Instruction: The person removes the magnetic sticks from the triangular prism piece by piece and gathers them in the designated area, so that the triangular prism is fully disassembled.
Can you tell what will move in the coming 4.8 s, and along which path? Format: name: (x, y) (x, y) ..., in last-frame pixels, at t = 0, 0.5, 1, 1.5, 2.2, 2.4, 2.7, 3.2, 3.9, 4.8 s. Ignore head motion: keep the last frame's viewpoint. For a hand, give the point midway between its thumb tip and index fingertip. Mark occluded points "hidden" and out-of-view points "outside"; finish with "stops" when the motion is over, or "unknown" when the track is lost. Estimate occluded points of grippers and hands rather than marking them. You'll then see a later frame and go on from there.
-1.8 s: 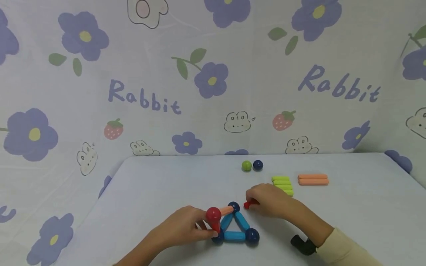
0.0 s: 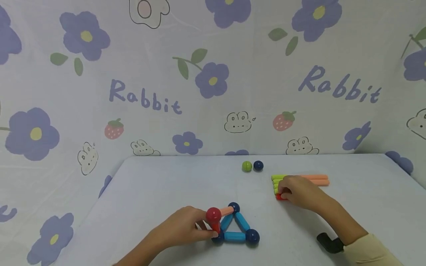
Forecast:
red magnetic ball: (214, 216) (214, 216) (214, 216) (213, 215) (247, 161) (268, 150) (273, 158) (271, 158) (269, 165) (268, 165)
right hand: (278, 192) (277, 189) (271, 189) (217, 211) (242, 162) (260, 152) (266, 156) (266, 156) (264, 161) (225, 203)

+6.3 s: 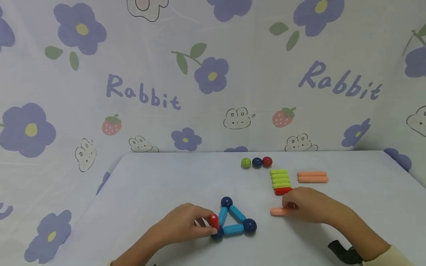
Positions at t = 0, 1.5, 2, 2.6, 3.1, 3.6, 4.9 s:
long orange magnetic stick: (285, 211) (308, 184) (315, 184) stops
short red magnetic stick: (214, 222) (215, 223) (217, 226) (235, 252) (275, 199) (285, 196) hidden
right hand: (281, 208) (295, 182) (223, 220) (235, 243) (270, 196) (280, 192) (265, 202)

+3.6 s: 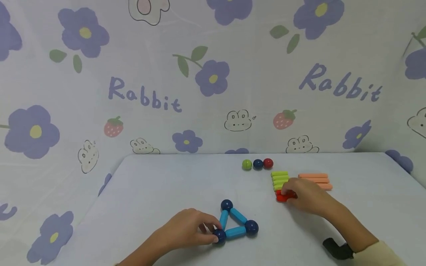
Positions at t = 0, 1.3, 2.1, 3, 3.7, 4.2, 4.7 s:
dark blue magnetic ball: (252, 228) (252, 228) (265, 226) (281, 161) (278, 164) stops
right hand: (281, 193) (266, 203) (255, 222) (276, 160) (273, 160) (257, 176) (243, 212)

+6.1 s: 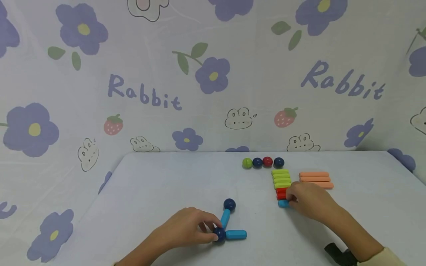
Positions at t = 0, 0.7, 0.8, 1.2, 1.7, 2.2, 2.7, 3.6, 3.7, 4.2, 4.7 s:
short blue magnetic stick: (236, 234) (236, 234) (236, 234) (235, 235) (276, 225) (286, 211) (287, 210) stops
dark blue magnetic ball: (230, 204) (230, 204) (230, 204) (230, 204) (230, 204) (230, 204) (233, 206) (251, 228) (253, 230) (286, 172) (292, 162)
short blue magnetic stick: (225, 218) (225, 218) (225, 218) (225, 218) (225, 218) (225, 218) (227, 219) (235, 233) stops
right hand: (284, 199) (259, 210) (249, 217) (237, 227) (275, 218) (286, 206) (273, 205) (248, 224) (251, 224) (280, 172) (285, 158)

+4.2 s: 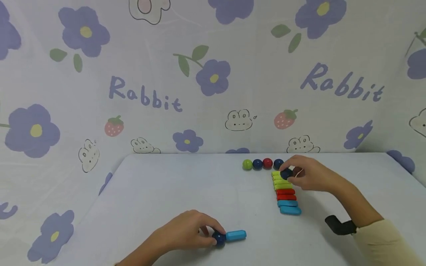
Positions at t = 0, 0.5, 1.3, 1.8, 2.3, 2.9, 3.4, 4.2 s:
dark blue magnetic ball: (286, 174) (292, 164) stops
short blue magnetic stick: (236, 236) (236, 235) (236, 236) (236, 235) (248, 237) (287, 216) stops
dark blue magnetic ball: (219, 238) (218, 238) (219, 238) (220, 237) (220, 237) (220, 238) (237, 231) (282, 203)
left hand: (223, 230) (222, 229) (223, 229) (224, 228) (223, 228) (224, 228) (229, 217) (228, 222)
right hand: (280, 173) (285, 159) (286, 157) (240, 220) (250, 227) (289, 210) (276, 218) (276, 199)

